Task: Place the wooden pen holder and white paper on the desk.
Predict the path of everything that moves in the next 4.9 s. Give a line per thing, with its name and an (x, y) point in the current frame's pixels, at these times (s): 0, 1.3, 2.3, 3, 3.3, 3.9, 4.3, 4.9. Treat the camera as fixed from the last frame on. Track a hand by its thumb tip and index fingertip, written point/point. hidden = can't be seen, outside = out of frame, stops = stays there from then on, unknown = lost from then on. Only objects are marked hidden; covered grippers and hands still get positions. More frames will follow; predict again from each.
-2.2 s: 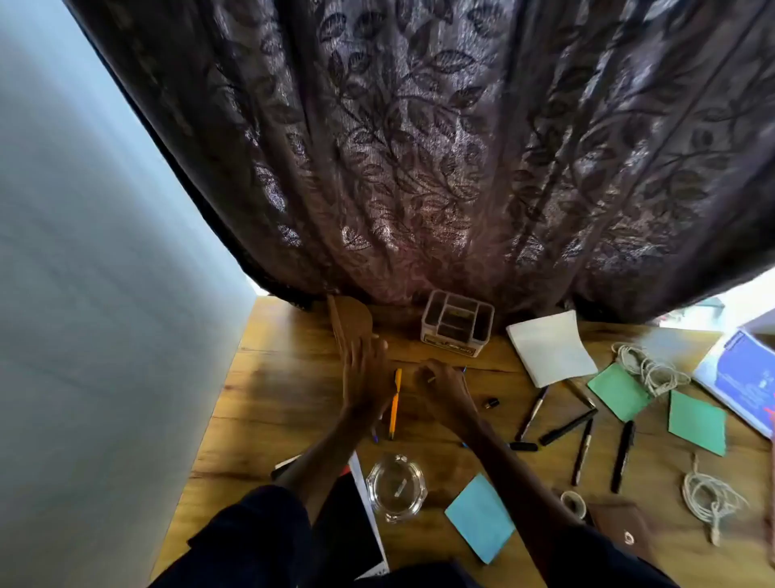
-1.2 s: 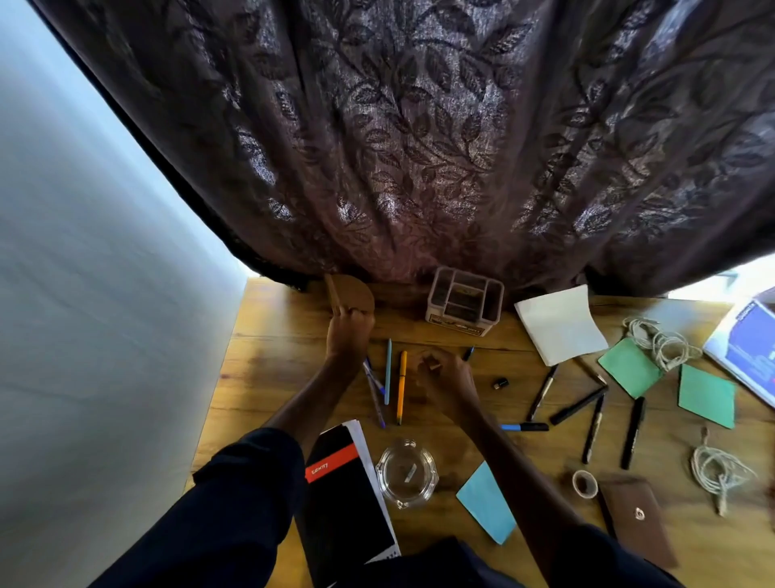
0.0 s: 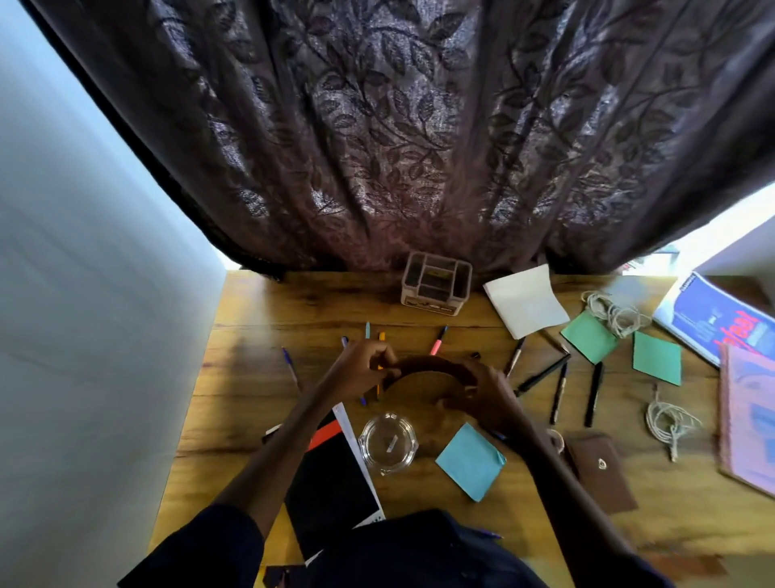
curved wooden holder: (426, 370) (440, 389) stops
white paper napkin: (526, 301) (526, 301) (524, 300) (522, 339) (505, 317) (509, 322) (498, 329) (489, 316)
left hand: (397, 371)/(395, 366) (454, 339)/(461, 340) (517, 320)/(517, 305) (489, 320)/(489, 310) (472, 305)/(465, 303) (456, 305)/(449, 296) (479, 314)/(474, 310) (474, 324)/(473, 315)
right hand: (439, 403)/(446, 364) (517, 323)/(523, 316) (538, 290)/(548, 286) (545, 317)/(551, 318) (550, 329)/(547, 332) (573, 325)/(572, 329) (522, 331)/(513, 320) (484, 338)/(484, 325)

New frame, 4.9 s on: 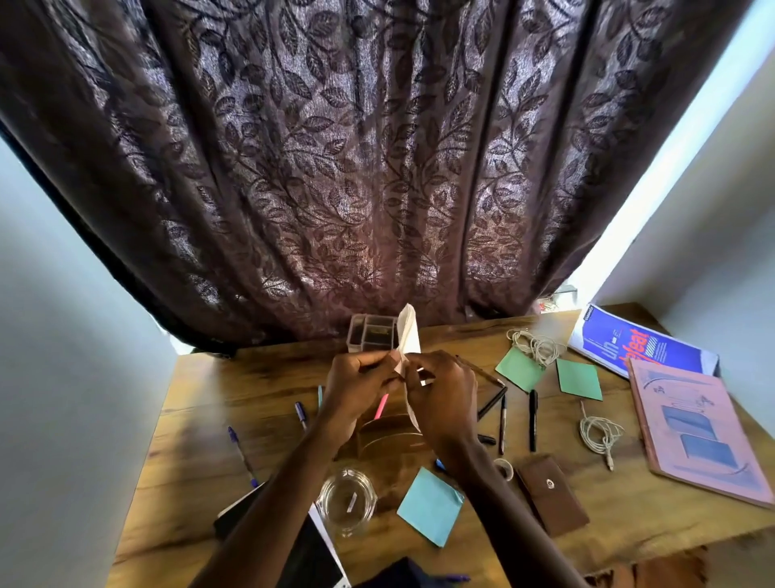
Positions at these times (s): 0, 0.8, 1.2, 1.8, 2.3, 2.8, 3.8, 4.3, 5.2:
curved wooden holder: (387, 435) (387, 435) (387, 435) (387, 435) (389, 447) (395, 444) (355, 384) (271, 391) (192, 389)
white paper napkin: (408, 349) (394, 402) (401, 399) (397, 417) (389, 424) (395, 423) (341, 366) (246, 381) (171, 379)
left hand: (397, 357)/(398, 352) (374, 342)/(379, 335) (400, 390)/(401, 367) (389, 421)/(387, 403) (378, 431)/(379, 406) (373, 432)/(373, 404) (369, 414)/(345, 372) (263, 408)/(236, 398) (197, 396)/(159, 398)
right hand: (406, 367)/(405, 357) (397, 384)/(394, 371) (407, 383)/(402, 373) (413, 407)/(408, 400) (409, 420)/(406, 414) (420, 423)/(413, 401) (333, 389)/(353, 377) (280, 387)/(281, 406) (265, 396)/(266, 399)

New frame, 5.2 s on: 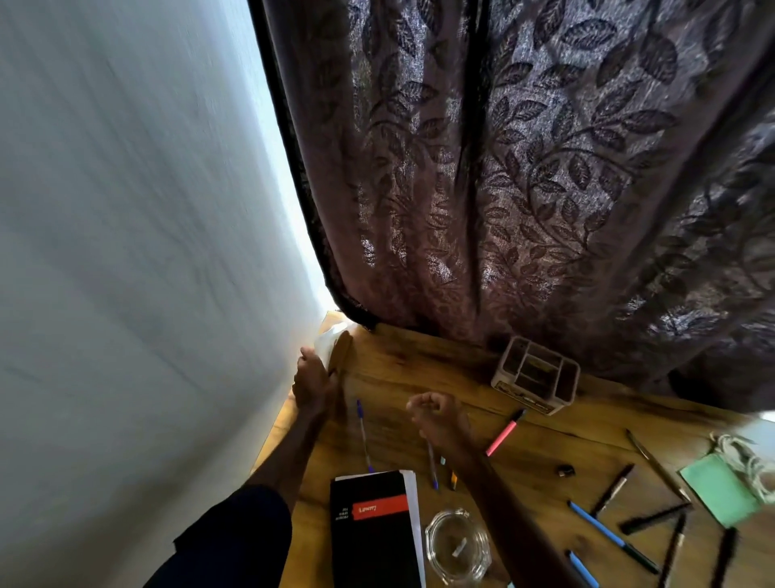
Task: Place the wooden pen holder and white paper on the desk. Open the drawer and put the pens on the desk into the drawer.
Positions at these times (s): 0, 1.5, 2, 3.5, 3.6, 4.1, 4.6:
white paper napkin: (327, 342) (318, 363) stops
left hand: (345, 367)/(312, 354) (458, 443)/(437, 407) outside/(621, 565) outside outside outside outside
right hand: (411, 402)/(409, 403) (497, 468)/(489, 468) outside outside outside outside outside

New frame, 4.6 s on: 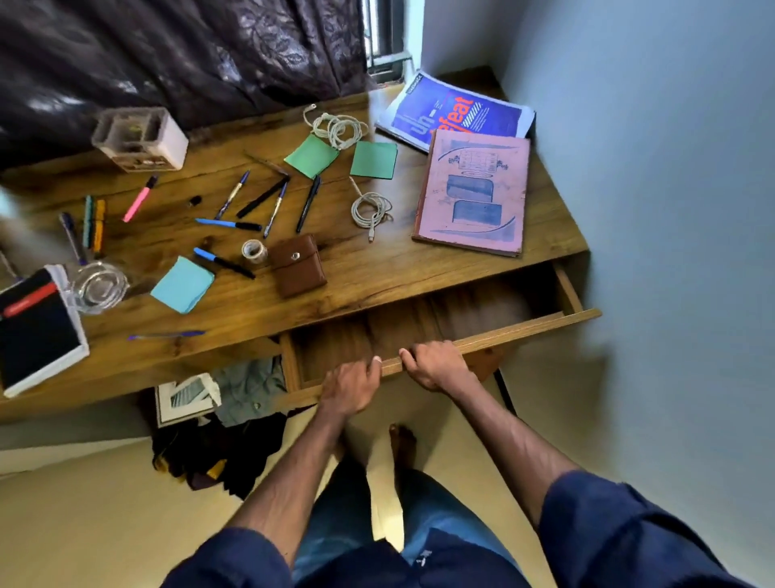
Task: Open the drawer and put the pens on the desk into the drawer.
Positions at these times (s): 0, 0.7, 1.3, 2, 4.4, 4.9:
wooden desk drawer: (430, 333) (453, 399) (463, 421) (463, 402) stops
small black sharpener: (195, 200) (195, 200) (195, 200) (195, 200) (203, 219) (289, 366)
left hand: (379, 357)/(371, 376) (404, 525)/(399, 528) outside (245, 526)/(259, 504) (152, 238)/(154, 218) (229, 350)/(249, 346)
right hand: (402, 349)/(419, 360) (451, 508)/(460, 510) (474, 575)/(478, 568) (290, 493)/(312, 463) (182, 220)/(182, 211) (264, 371)/(267, 368)

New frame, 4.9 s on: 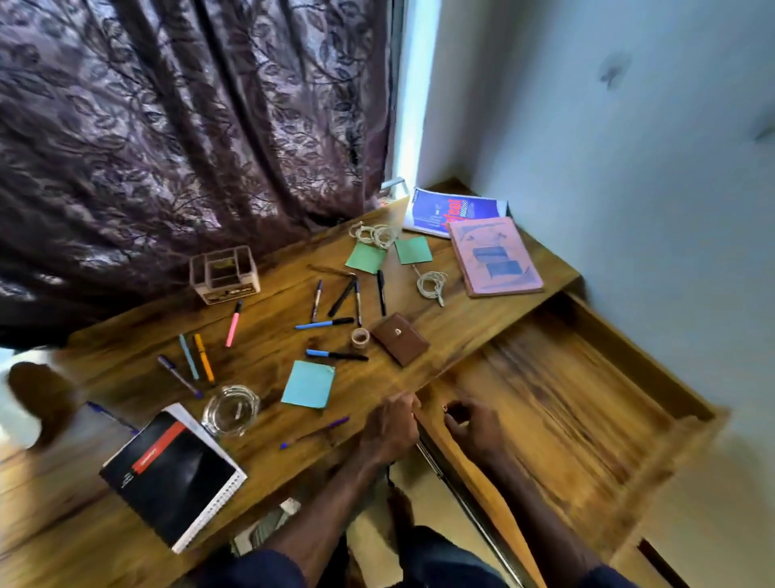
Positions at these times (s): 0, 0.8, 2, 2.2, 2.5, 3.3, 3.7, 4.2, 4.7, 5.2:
small black sharpener: (453, 411) (432, 411) (432, 418) hidden hidden hidden (430, 418) stops
round glass ashtray: (230, 410) (230, 410) (230, 410) (230, 410) (230, 410) (230, 410) (232, 409) (215, 411) (66, 451) (36, 474)
left hand: (411, 411)/(419, 404) (425, 431)/(429, 404) (423, 428)/(431, 399) (414, 415)/(418, 388) (374, 410)/(378, 383) (237, 417)/(210, 416) (219, 416)/(200, 413) (189, 419)/(187, 438) (46, 475)/(35, 495) (16, 492)/outside
right hand: (445, 418)/(445, 415) (444, 408)/(443, 408) (443, 407)/(446, 403) (425, 403)/(429, 400) (392, 406)/(398, 399) (282, 411)/(283, 405) (265, 393)/(270, 393) (228, 376)/(226, 378) (137, 430)/(136, 430) (142, 451)/(140, 453)

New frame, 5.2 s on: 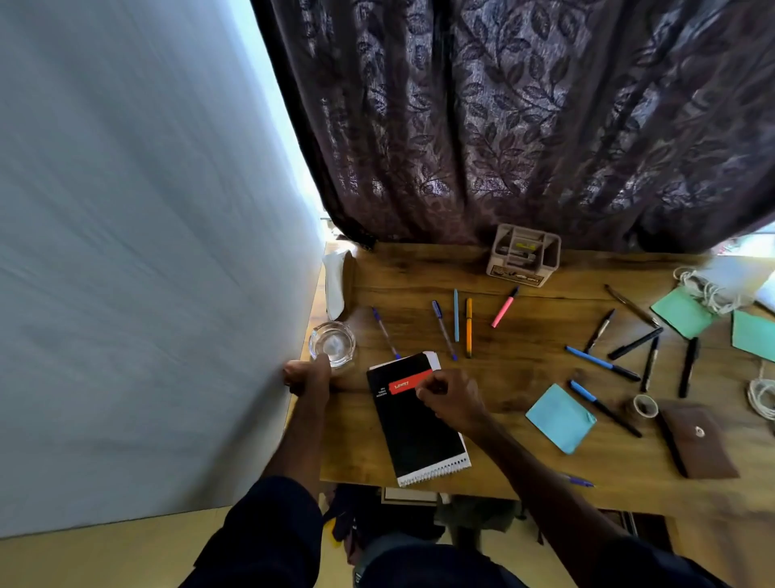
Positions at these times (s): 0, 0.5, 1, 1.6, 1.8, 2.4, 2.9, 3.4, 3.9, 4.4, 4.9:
black pen with blue cap: (604, 409) (604, 409) (604, 409) (604, 409) (604, 409) (604, 409) (590, 383) (571, 362) (575, 368) (699, 420) outside
blue pen with black cap: (603, 363) (603, 363) (603, 363) (603, 363) (603, 363) (603, 363) (603, 363) (593, 357) (615, 340) (754, 419) outside
small white stick: hidden hidden (524, 415) (696, 535) (716, 549) (615, 410) (568, 376) hidden hidden hidden hidden
left hand: (328, 357)/(305, 370) (367, 365)/(344, 374) (529, 413)/(516, 418) (703, 537)/(687, 533) (726, 553)/(710, 545) (615, 409)/(610, 414) (572, 375)/(565, 381) (580, 342)/(572, 350) (585, 344)/(581, 356) (724, 397)/(721, 407) outside
right hand: (419, 390)/(418, 391) (451, 397)/(451, 399) (575, 459)/(571, 459) (750, 585)/outside outside (680, 432)/(672, 434) (590, 382)/(603, 386) (613, 357)/(608, 350) (629, 342)/(630, 337) outside/(764, 406) outside

